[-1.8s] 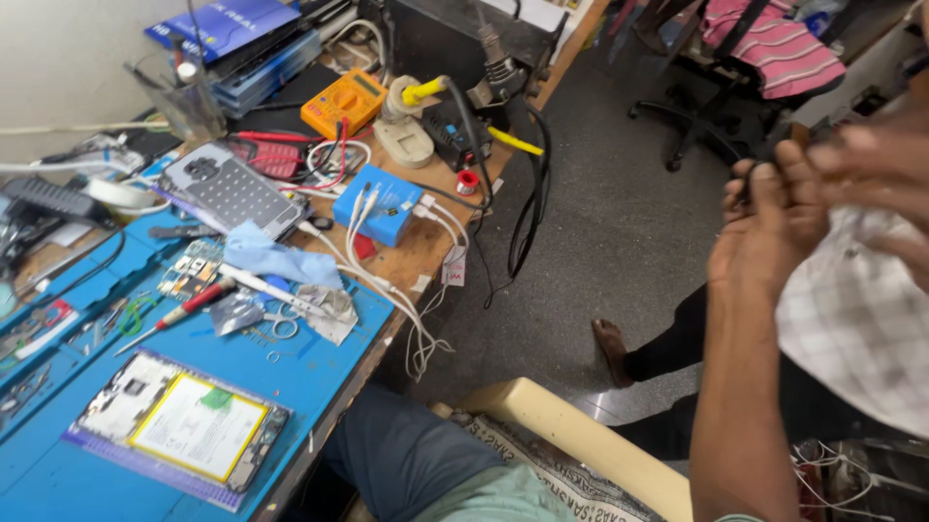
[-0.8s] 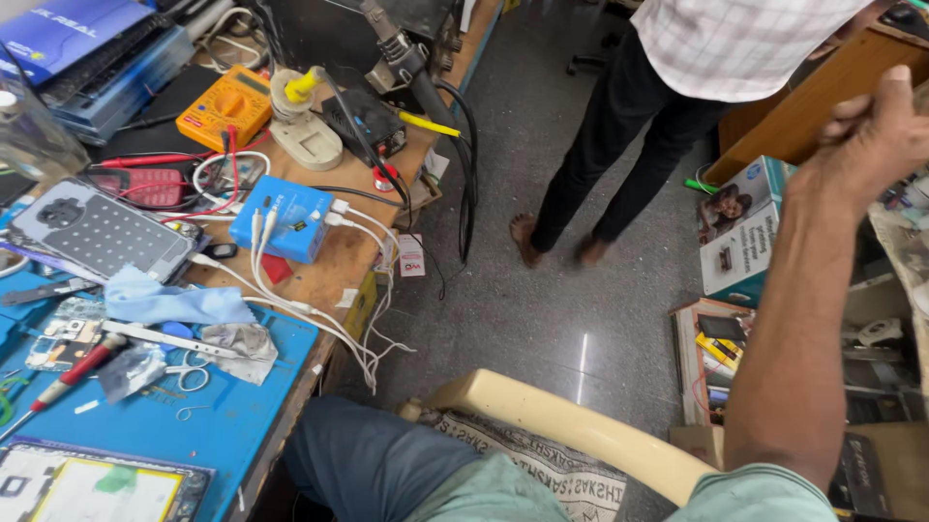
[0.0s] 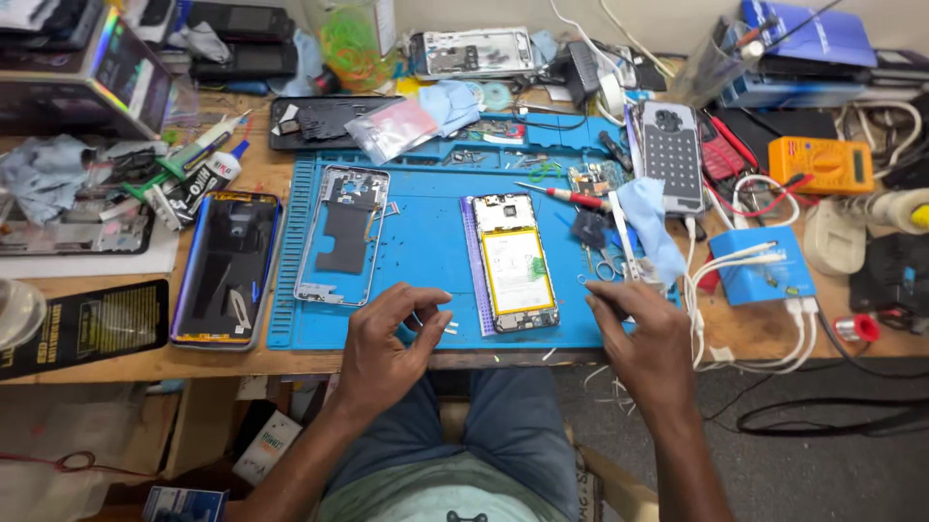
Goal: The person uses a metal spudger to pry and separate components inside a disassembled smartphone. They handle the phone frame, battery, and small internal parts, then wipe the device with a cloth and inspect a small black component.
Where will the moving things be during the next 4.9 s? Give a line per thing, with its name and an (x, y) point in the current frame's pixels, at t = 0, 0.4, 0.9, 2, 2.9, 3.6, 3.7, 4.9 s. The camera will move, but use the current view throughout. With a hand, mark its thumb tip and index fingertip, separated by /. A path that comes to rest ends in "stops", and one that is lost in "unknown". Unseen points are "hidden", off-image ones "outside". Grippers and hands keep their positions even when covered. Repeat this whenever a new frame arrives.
purple patterned card: (476, 268) (476, 268) (500, 254) (494, 228) (506, 231) stops
left hand: (451, 310)/(449, 295) (440, 311)/(436, 296) (415, 310)/(413, 293) (421, 332)/(422, 325) (425, 328)/(420, 321) (443, 312)/(450, 277) (439, 308)/(448, 277) (409, 305)/(435, 282)
right hand: (593, 300)/(595, 280) (483, 321)/(537, 249) (506, 302)/(545, 237) (562, 305)/(518, 224) (483, 323)/(474, 304) (535, 304)/(536, 276) (540, 302)/(541, 275) (635, 268)/(652, 244)

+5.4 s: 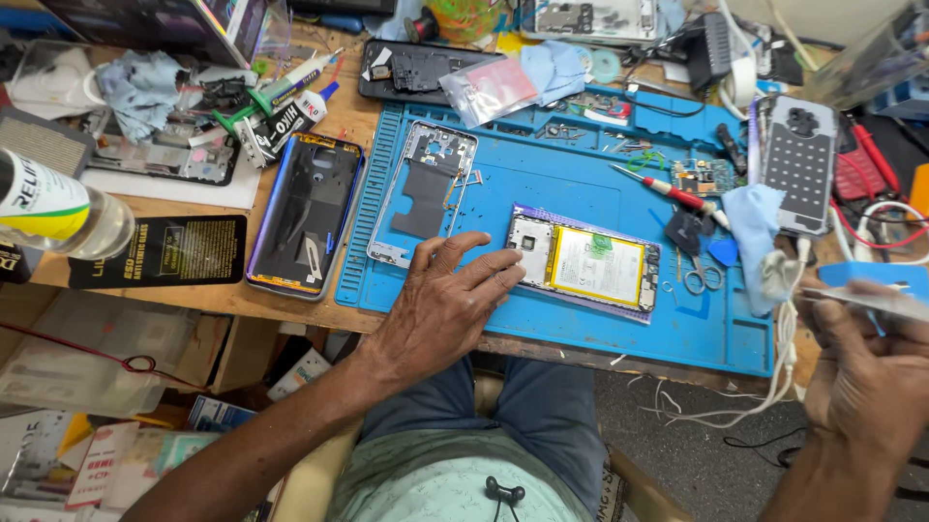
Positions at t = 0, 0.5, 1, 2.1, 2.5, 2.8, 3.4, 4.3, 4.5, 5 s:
opened smartphone with yellow-edged battery: (584, 264) (584, 253) (575, 240) (574, 245) stops
long metal spudger: (875, 302) (735, 346) (636, 262) (621, 272) (626, 289) (617, 290) (613, 292) (615, 286) stops
crumpled gray-white rag: (777, 276) (686, 256) stops
right hand: (821, 302)/(856, 283) (661, 310)/(665, 294) (565, 278)/(562, 262) (557, 284)/(554, 272) (560, 289)/(554, 277) (557, 290)/(553, 279) (555, 291)/(551, 278) stops

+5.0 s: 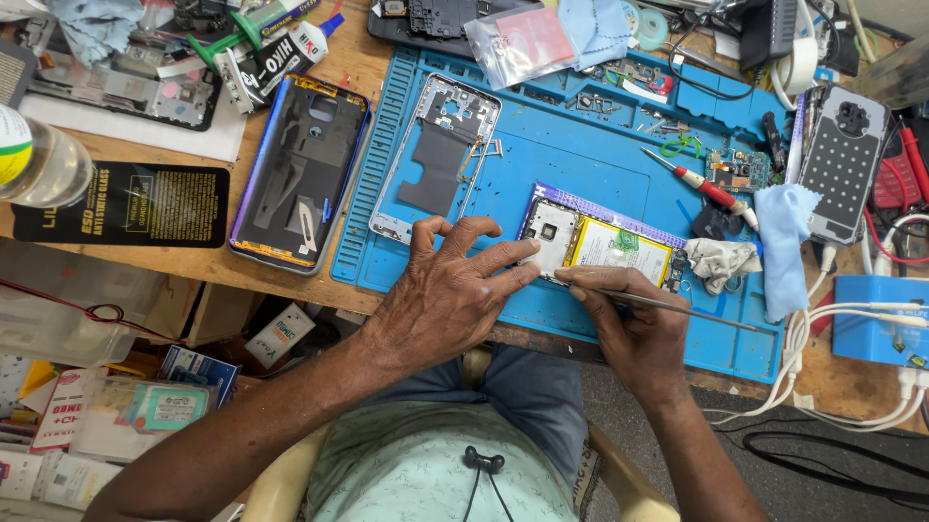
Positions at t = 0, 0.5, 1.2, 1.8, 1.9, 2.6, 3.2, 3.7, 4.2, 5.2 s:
long metal spudger: (662, 306) (660, 305) (659, 301) (662, 295) (663, 296) (658, 295) (665, 291) (659, 293) (669, 290) (773, 369)
purple patterned card: (605, 213) (605, 213) (605, 213) (605, 213) (605, 213) (605, 213) (605, 213) (605, 213) (605, 213) (642, 225)
left hand: (512, 295)/(532, 269) (507, 293)/(530, 269) (511, 292)/(531, 269) (506, 289)/(533, 266) (506, 289)/(531, 265) (506, 288)/(532, 267) (510, 284)/(534, 266) (508, 285)/(533, 265) (509, 282)/(533, 260) (608, 301)/(610, 207)
right hand: (578, 291)/(575, 277) (579, 289)/(576, 278) (578, 286)/(577, 276) (579, 284)/(578, 273) (579, 283)/(578, 273) (577, 285)/(578, 275) (578, 285)/(580, 273) (577, 285)/(577, 272) (589, 280)/(590, 270) (681, 323)/(693, 309)

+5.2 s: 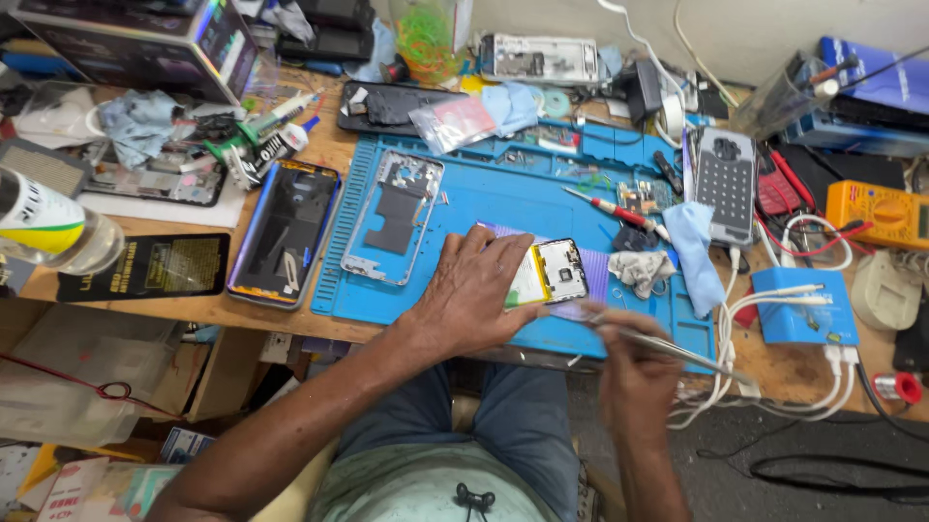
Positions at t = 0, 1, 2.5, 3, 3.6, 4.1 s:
long metal spudger: (671, 349) (623, 298) (614, 288) (618, 284) (609, 288) (607, 299)
purple patterned card: (559, 254) (536, 232) stops
right hand: (597, 324)/(601, 310) (570, 270)/(575, 253) (567, 267)/(569, 252) stops

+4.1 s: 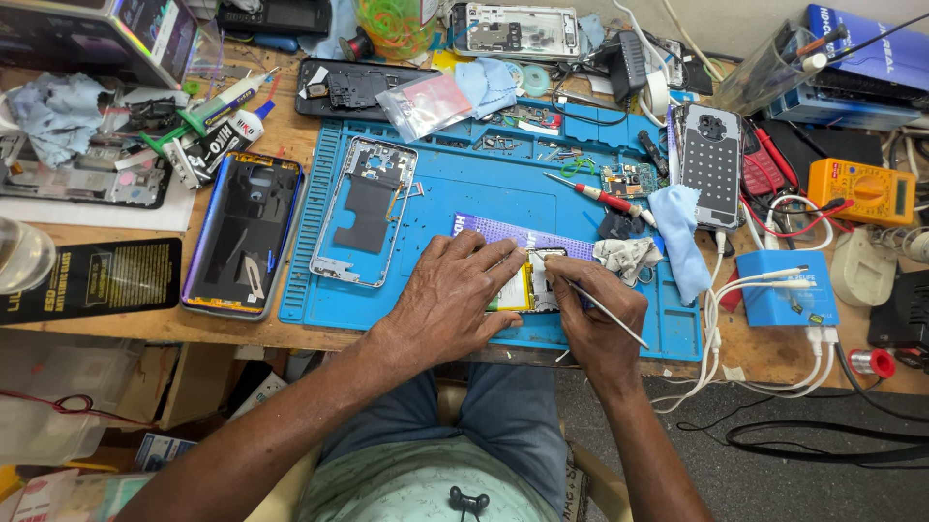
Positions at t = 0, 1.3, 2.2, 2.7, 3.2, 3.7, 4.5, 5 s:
long metal spudger: (598, 304) (597, 304) (602, 292) (603, 291) (605, 276) (576, 202) (590, 229) (602, 227)
right hand: (552, 277)/(553, 259) (551, 279)/(551, 261) (553, 272)/(552, 255) (550, 271)/(551, 254) (549, 262)/(549, 247) (539, 235)/(542, 226) (545, 241)/(543, 234) (551, 239)/(553, 232)

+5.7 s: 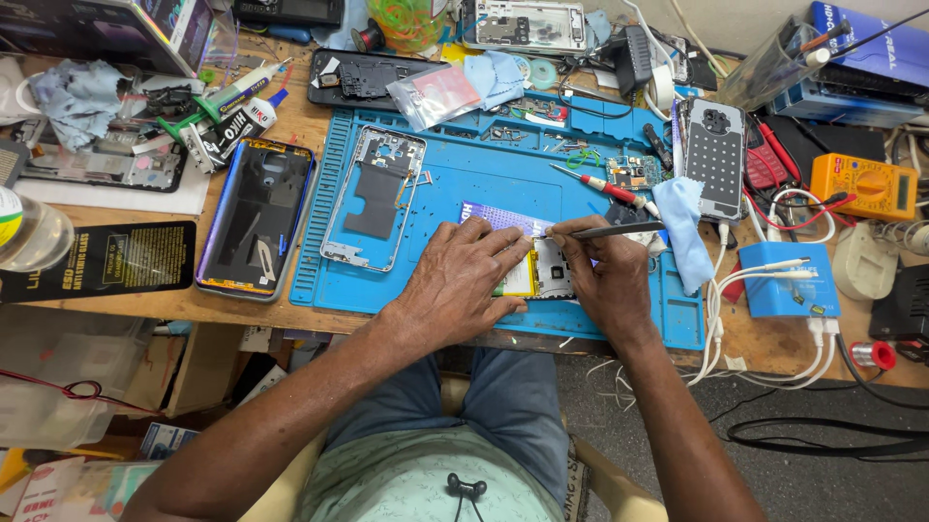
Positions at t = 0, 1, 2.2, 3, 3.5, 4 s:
long metal spudger: (604, 232) (658, 278) (785, 403) (668, 289) (669, 286) (660, 283)
left hand: (520, 313)/(524, 237) (525, 308)/(532, 230) (555, 437)/(513, 439) (553, 226)/(548, 223) (555, 223)/(549, 219) (540, 259)/(535, 241)
right hand: (557, 236)/(558, 227) (658, 299)/(666, 278) (704, 378)/(710, 365) (613, 266)/(628, 249) (613, 261)/(627, 243) (612, 255)/(613, 240)

